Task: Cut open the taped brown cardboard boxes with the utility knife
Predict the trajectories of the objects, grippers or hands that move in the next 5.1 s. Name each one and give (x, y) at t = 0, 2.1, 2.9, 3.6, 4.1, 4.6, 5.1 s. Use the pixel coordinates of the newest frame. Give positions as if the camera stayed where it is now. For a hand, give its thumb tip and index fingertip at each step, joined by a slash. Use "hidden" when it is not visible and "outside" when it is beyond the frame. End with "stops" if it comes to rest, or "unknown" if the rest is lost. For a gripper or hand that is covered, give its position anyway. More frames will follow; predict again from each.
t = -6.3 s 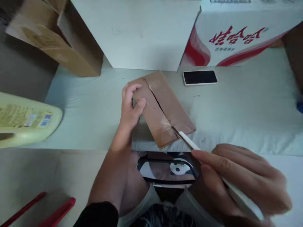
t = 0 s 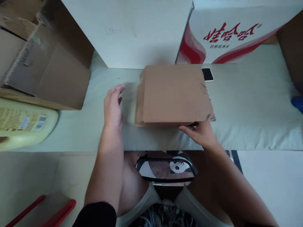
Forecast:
small taped brown cardboard box: (174, 95) (154, 99) (169, 119) (158, 82) outside (294, 27) hidden
right hand: (178, 126)/(182, 115) (210, 108)/(194, 107) (203, 109)/(212, 94) (195, 116)/(196, 124) outside (250, 77)/(249, 80) (168, 101)/(167, 97)

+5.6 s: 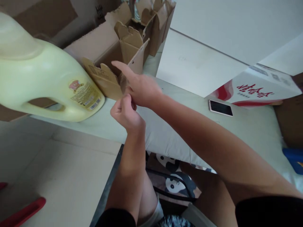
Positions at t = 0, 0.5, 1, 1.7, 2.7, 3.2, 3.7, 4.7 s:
white utility knife: (224, 150) (224, 150) (224, 150) (224, 150) (224, 150) hidden hidden (218, 140)
brown cardboard box with torn tape patches: (114, 63) (180, 100) (177, 123) (177, 129) (174, 89) (187, 110) (171, 121) hidden
left hand: (129, 95)/(125, 114) (114, 103)/(126, 109) unknown
right hand: (135, 84)/(120, 70) (203, 125)/(207, 112) (225, 140)/(249, 127) (223, 144)/(217, 137) (222, 151)/(220, 126) (232, 149)/(230, 132) (225, 152)/(219, 148) (218, 138)/(213, 136)

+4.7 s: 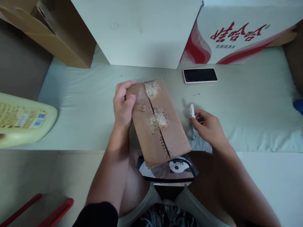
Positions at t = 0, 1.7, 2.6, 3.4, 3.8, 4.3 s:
white utility knife: (193, 120) (239, 129) (196, 146) (201, 153) (211, 162) (254, 133)
right hand: (192, 119)/(189, 116) (203, 131)/(202, 126) (183, 138)/(179, 138) (186, 143)/(184, 143) (189, 148)/(186, 148) (254, 128)/(240, 115)

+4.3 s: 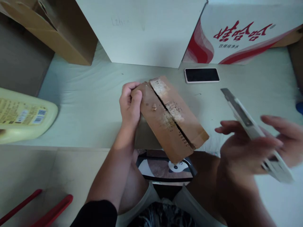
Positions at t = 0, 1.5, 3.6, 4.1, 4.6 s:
brown cardboard box with torn tape patches: (170, 120) (173, 93) (171, 132) (179, 120) (157, 80)
left hand: (139, 90)/(140, 88) (124, 84)/(122, 82) unknown
right hand: (256, 130)/(242, 116) (182, 130)/(184, 122) (216, 115)/(201, 116) (211, 106)/(226, 97) (199, 118)/(194, 120)

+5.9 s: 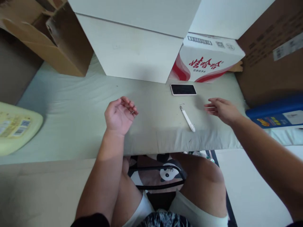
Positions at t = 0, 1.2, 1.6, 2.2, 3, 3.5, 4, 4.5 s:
brown cardboard box with black markings: (57, 41) (70, 78) (110, 94) (170, 118) (162, 125) (149, 110) (165, 107) (152, 116)
left hand: (122, 97)/(125, 103) outside/(30, 146) (27, 115)/(54, 108) (135, 94)/(138, 95) (154, 110)/(155, 102) (116, 96)/(121, 93) (148, 115)/(145, 129) (145, 106)/(135, 90)
right hand: (208, 101)/(208, 102) (78, 93)/(74, 86) unknown

